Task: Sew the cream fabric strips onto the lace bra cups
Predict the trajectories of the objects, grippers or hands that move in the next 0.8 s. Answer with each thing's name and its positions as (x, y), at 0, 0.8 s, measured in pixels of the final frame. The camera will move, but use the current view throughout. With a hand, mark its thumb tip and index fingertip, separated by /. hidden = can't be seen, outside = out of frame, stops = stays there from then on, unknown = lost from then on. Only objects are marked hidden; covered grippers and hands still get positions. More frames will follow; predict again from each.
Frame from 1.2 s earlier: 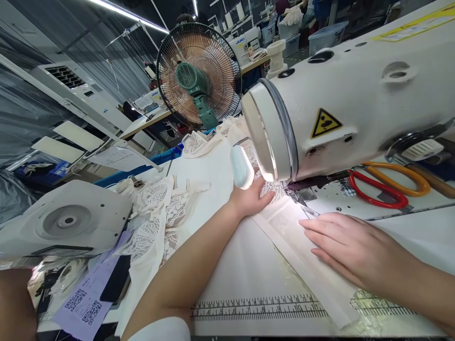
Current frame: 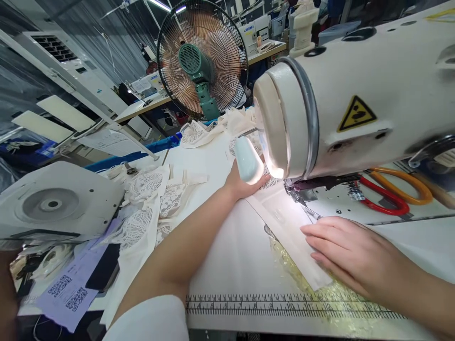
left hand: (265, 177)/(261, 165) (321, 286)/(316, 261)
right hand: (317, 251)/(305, 242) (339, 274)/(325, 259)

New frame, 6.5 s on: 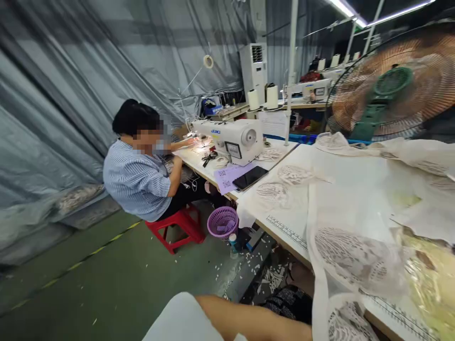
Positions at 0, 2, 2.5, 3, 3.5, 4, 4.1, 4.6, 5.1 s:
cream lace bra: hidden hidden (387, 291) (388, 298) (365, 309) (394, 302) (403, 299) (418, 309) outside

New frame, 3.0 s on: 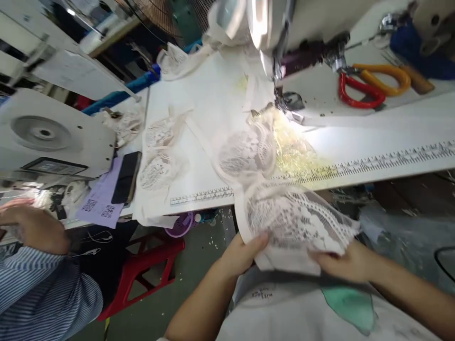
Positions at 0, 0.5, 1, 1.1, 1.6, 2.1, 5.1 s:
cream lace bra: (267, 194) (257, 225) (262, 206) (264, 199) (274, 194) (277, 241) (311, 195)
left hand: (263, 237)/(272, 228) (221, 184)/(230, 172) (244, 196)/(257, 197) (246, 192)/(261, 193) (275, 168)/(265, 194) (252, 204)/(257, 195) (277, 144)/(277, 127)

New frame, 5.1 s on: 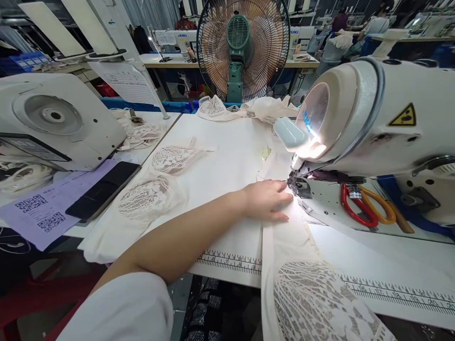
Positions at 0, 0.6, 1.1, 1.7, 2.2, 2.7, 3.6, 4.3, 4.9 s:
cream lace bra: (313, 298) (309, 289) (288, 275) (280, 261) (277, 268) (274, 274) (273, 265) (273, 254) (266, 243)
left hand: (287, 220)/(288, 200) (284, 204)/(284, 195) (287, 210)/(279, 201) (297, 214)/(289, 215) (292, 243)/(289, 220) (295, 237)/(287, 217) (290, 223)/(290, 203) (280, 208)/(285, 195) (273, 220)/(276, 198)

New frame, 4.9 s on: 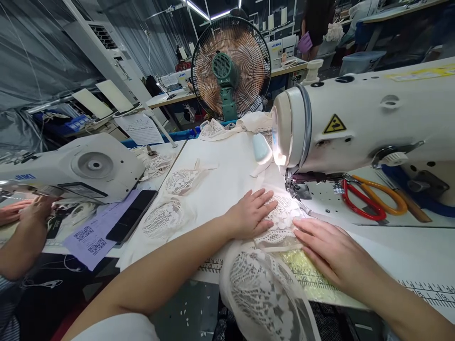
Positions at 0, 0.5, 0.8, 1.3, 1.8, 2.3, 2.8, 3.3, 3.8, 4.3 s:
cream lace bra: (269, 248) (268, 250) (265, 246) (263, 238) (254, 225) (256, 235) (254, 231) (250, 216) (246, 208) (246, 200)
left hand: (273, 225)/(276, 204) (292, 216)/(287, 197) (292, 219)/(286, 196) (288, 212)/(283, 192) (280, 204)/(282, 186) (291, 237)/(293, 228) (287, 242)/(296, 227) (283, 214)/(290, 211) (276, 200)/(286, 203) (274, 191)/(283, 192)
right hand: (306, 247)/(291, 234) (306, 247)/(291, 235) (306, 249)/(292, 234) (305, 249)/(290, 231) (304, 252)/(287, 234) (311, 235)/(304, 222) (308, 239)/(303, 230) (297, 222)/(297, 210) (296, 221)/(294, 209) (293, 219)/(294, 207)

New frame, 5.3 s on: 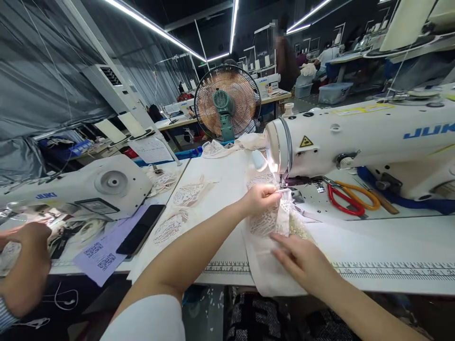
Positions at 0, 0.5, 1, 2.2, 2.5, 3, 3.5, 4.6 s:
cream lace bra: (267, 213) (269, 221) (268, 216) (270, 210) (268, 208) (265, 201) (264, 194) (264, 187)
left hand: (280, 196)/(266, 202) (273, 206)/(278, 204) (273, 205)/(279, 205) (276, 221)/(279, 213) (278, 241)/(278, 208) (270, 227)/(273, 198) (267, 216)/(272, 191) (265, 201)/(268, 183)
right hand: (280, 247)/(273, 238) (293, 234)/(290, 221) (295, 228)/(290, 214) (302, 231)/(293, 221) (301, 230)/(292, 220) (297, 221)/(290, 211) (295, 219)/(290, 207) (298, 224)/(292, 217)

